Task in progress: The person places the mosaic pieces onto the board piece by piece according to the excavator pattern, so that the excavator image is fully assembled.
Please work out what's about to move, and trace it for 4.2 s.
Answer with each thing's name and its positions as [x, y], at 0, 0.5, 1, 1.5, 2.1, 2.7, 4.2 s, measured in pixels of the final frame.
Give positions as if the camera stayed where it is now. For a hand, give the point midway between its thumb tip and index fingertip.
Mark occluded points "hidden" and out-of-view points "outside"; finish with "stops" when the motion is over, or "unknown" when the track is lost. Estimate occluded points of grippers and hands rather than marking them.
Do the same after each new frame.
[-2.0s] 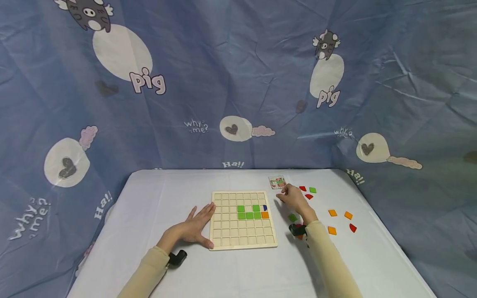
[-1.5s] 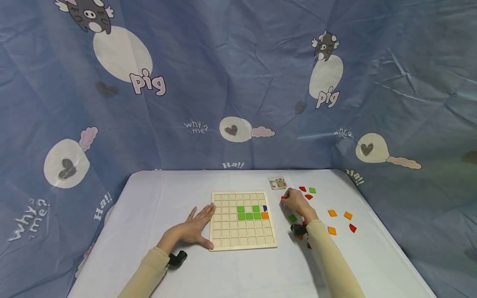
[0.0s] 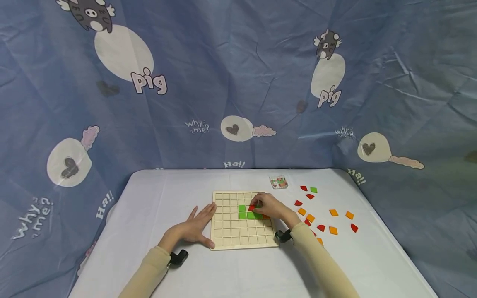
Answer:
right hand: [246, 209] [244, 209] [244, 208] [245, 208] [284, 195] [310, 189] [297, 199]

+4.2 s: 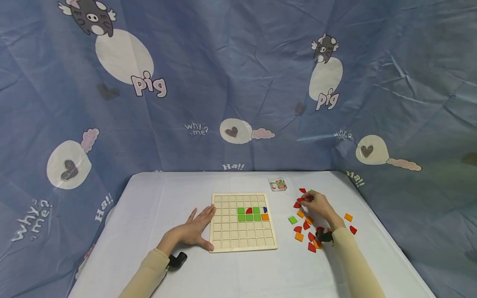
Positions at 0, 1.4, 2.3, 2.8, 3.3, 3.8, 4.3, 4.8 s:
red quarter-circle tile: [301, 199] [243, 225] stops
orange square tile: [332, 215] [332, 215] [332, 215] [332, 215] [332, 215] [332, 214] [316, 212] [270, 220]
right hand: [296, 201] [238, 226] [237, 227] [270, 215] [323, 213] [326, 215] [310, 212] [266, 221]

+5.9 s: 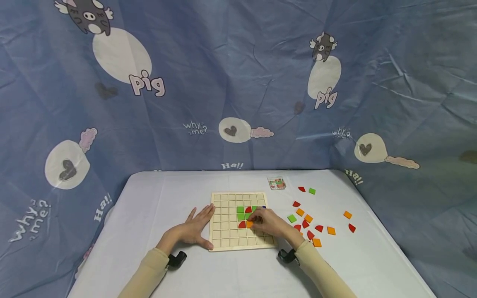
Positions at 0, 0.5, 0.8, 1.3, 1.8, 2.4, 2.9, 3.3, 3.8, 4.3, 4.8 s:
orange square tile: [300, 212] [300, 212] [300, 212] [300, 212] [291, 211] [261, 224] stops
right hand: [245, 224] [276, 213] [293, 212] [296, 214] [286, 213] [257, 226] [253, 224] [254, 222] [286, 202] [291, 203] [292, 206]

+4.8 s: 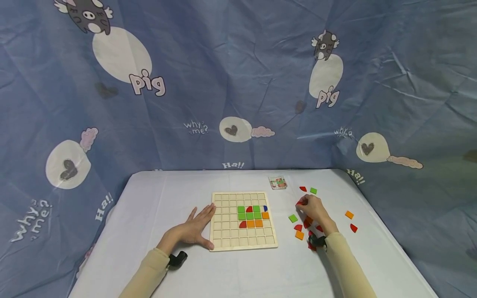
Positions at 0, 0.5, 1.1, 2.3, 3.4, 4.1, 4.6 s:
red quarter-circle tile: [300, 202] [299, 203] [300, 202] [291, 205] [267, 223] stops
right hand: [293, 205] [292, 205] [292, 204] [283, 207] [261, 224] [261, 223] [289, 194]

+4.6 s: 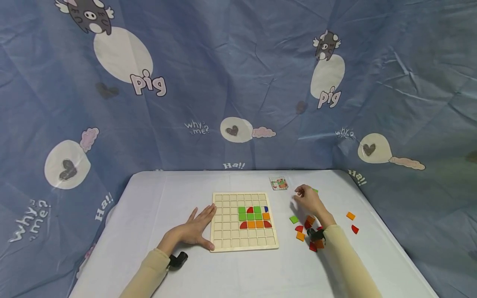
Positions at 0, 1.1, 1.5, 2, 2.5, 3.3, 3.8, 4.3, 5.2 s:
red quarter-circle tile: hidden [303, 192] [297, 197] [296, 198] [288, 205] [269, 232] stops
right hand: [290, 195] [297, 194] [291, 198] [290, 199] [281, 207] [262, 234] [263, 233] [264, 232] [305, 222]

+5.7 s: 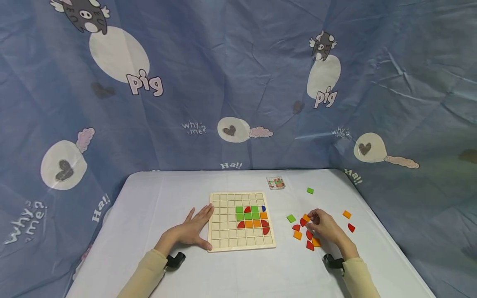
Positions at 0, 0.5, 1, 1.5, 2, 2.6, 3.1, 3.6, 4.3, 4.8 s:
orange square tile: [306, 218] [306, 216] [292, 215] [261, 229] stops
right hand: [302, 222] [302, 219] [288, 217] [257, 230] [254, 233] [257, 230] [261, 231] [266, 232] [308, 245] [310, 243]

